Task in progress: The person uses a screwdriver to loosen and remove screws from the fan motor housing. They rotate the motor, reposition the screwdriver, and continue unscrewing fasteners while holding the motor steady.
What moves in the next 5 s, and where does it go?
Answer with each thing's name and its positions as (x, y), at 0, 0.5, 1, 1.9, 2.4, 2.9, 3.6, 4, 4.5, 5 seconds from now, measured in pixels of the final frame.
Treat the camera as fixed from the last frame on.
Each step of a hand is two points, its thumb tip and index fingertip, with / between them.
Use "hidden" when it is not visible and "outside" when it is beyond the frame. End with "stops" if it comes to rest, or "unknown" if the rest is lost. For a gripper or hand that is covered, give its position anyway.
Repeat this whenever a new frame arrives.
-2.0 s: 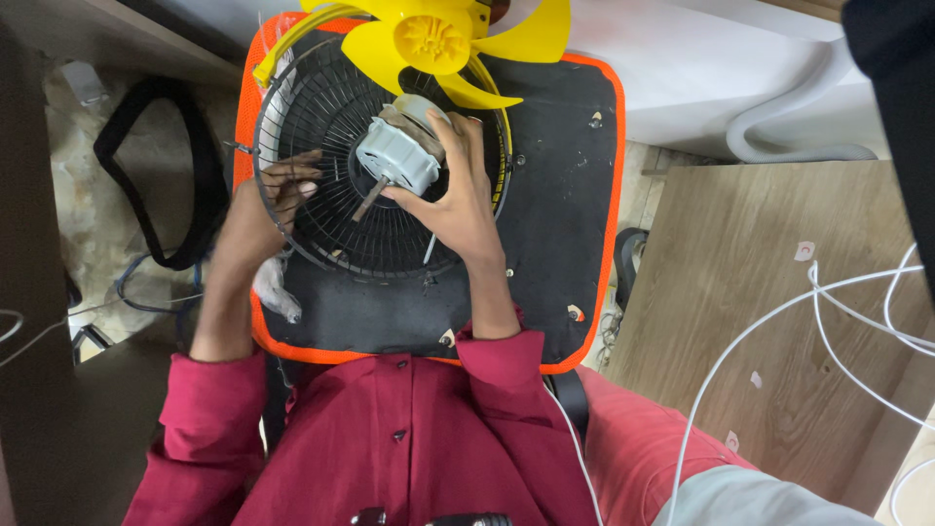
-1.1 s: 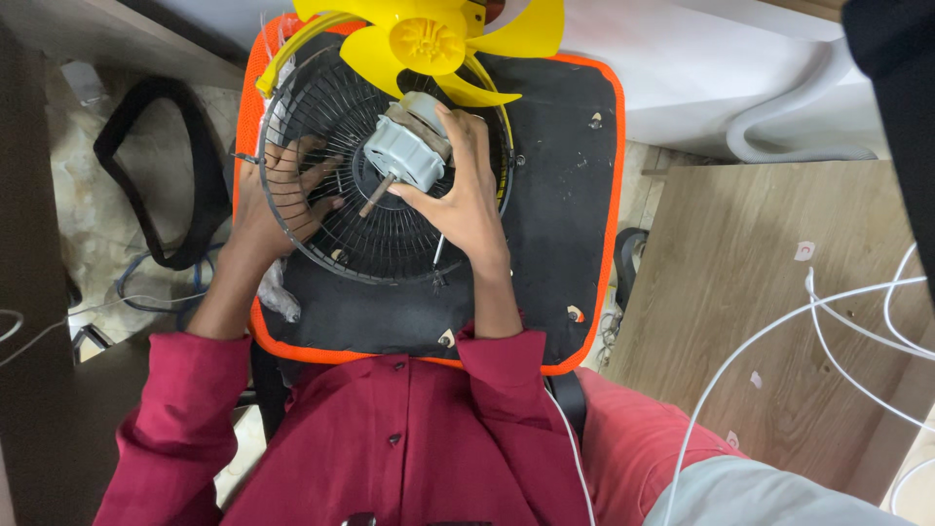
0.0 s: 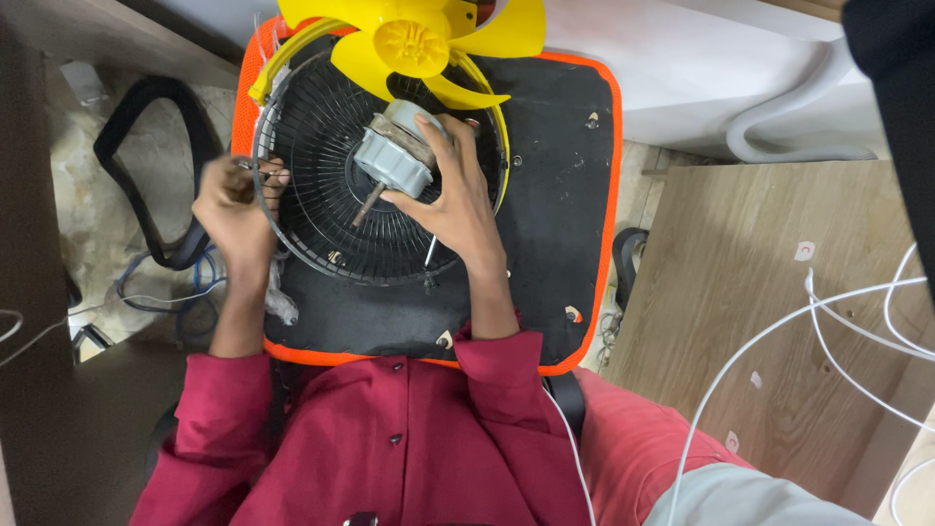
grey metal fan motor: (399, 149) (386, 155) (383, 158) (386, 161) (380, 169) (377, 169) (376, 169) (373, 167) (368, 168) (341, 159)
small silver screw: hidden (192, 156) hidden hidden hidden hidden (433, 140) (422, 145) (409, 152) (378, 169)
yellow plastic fan blade: (411, 45) (364, 40) stops
left hand: (279, 175)/(252, 157) (170, 145)/(159, 128) (363, 170)/(363, 153) (394, 157)/(391, 148) (398, 155)/(393, 146) (410, 149)/(404, 152) (411, 157)/(400, 146) (411, 175)/(402, 149) (380, 147)/(384, 141) (285, 159)/(334, 119)
right hand: (385, 201)/(421, 117) (379, 204)/(396, 125) (382, 184)/(403, 122) (427, 144)/(421, 117) (403, 159)/(399, 145) (408, 157)/(407, 146) (429, 144)/(431, 124) (430, 150)/(432, 137) (419, 154)/(414, 141) (392, 172)/(391, 161)

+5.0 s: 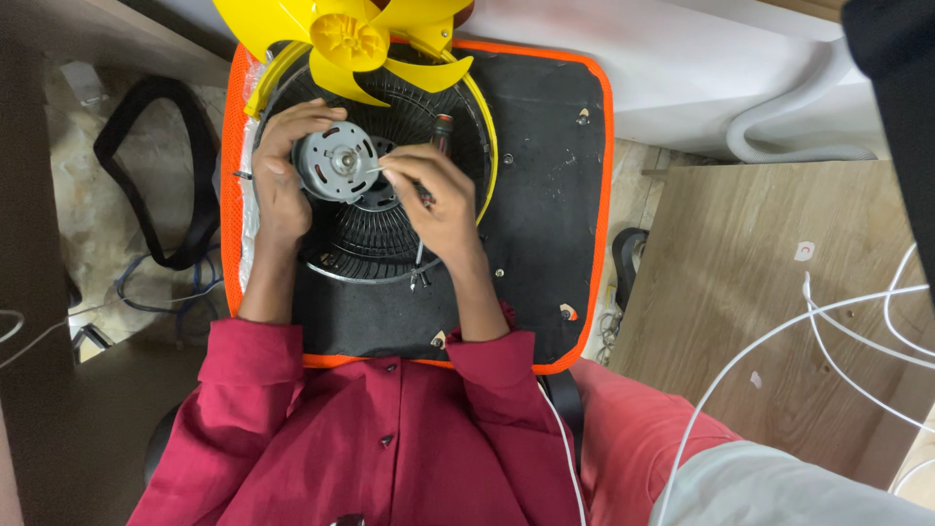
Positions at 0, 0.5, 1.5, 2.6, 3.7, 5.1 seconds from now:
small silver screw: (374, 169) (346, 186) (337, 191) stops
left hand: (280, 160)/(330, 120) (290, 156)/(330, 123) (302, 156)/(330, 123) (300, 157)/(331, 123) (298, 158)/(329, 122) (303, 147)/(328, 123)
right hand: (388, 172)/(386, 161) (350, 199)/(347, 184) (329, 206)/(343, 187) (330, 200)/(343, 181) (334, 197)/(342, 187) (335, 200)/(342, 188)

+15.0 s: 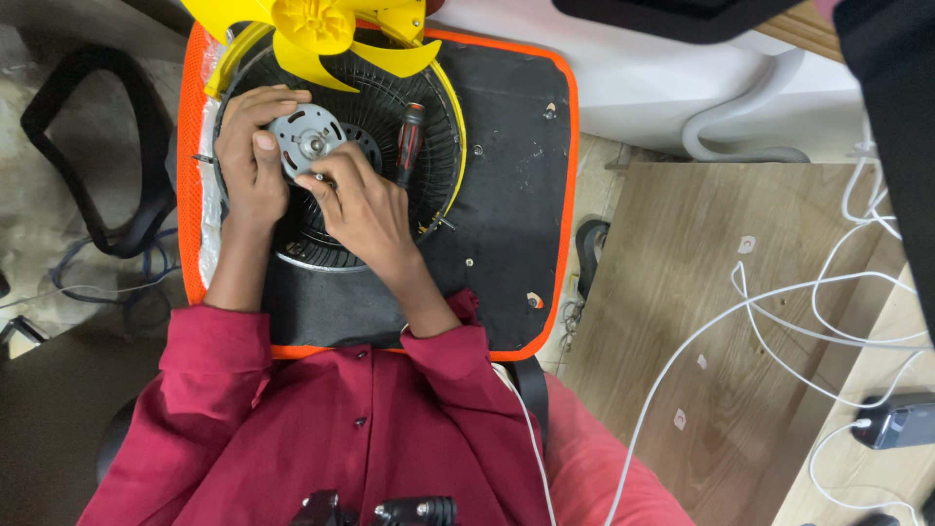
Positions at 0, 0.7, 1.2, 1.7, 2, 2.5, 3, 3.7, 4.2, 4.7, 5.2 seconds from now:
grey metal fan motor: (307, 142) (300, 136) (301, 137) (302, 134) (304, 132) (298, 117) (299, 124) stops
small silver screw: (307, 174) hidden hidden (314, 166) (314, 166) (322, 144) (322, 149) stops
red and black screwdriver: (406, 153) (406, 153) (406, 153) (399, 156) (398, 144) (445, 139) (443, 143) (424, 130) (417, 128) (409, 125) (403, 122)
left hand: (269, 130)/(294, 106) (262, 123)/(281, 103) (268, 124)/(286, 106) (279, 131)/(296, 120) (288, 142)/(302, 131) (322, 142)/(317, 137) (320, 150)/(320, 145) (330, 159)/(320, 150) stops
right hand: (302, 178)/(318, 168) (296, 166)/(312, 164) (314, 171)/(320, 171) (375, 139)/(411, 99) (389, 131)/(427, 68) (454, 147)/(539, 130) (447, 153)/(534, 136) (434, 145)/(509, 104) (418, 143)/(498, 98) (382, 134)/(471, 97) (386, 154)/(449, 114)

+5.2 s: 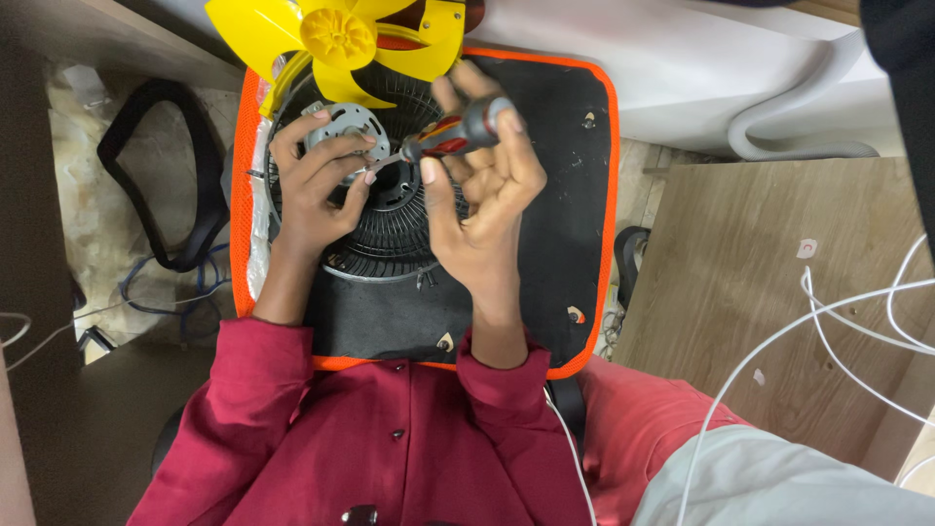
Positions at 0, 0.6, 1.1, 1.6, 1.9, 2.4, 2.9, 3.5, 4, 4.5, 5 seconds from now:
right hand: (428, 168)/(494, 126) (429, 145)/(526, 109) (411, 152)/(487, 113) (433, 133)/(532, 97) (441, 140)/(529, 97) (429, 149)/(514, 109) (440, 159)/(520, 121) (431, 164)/(506, 126) (422, 146)/(521, 119) (417, 154)/(504, 114) (428, 148)/(512, 113)

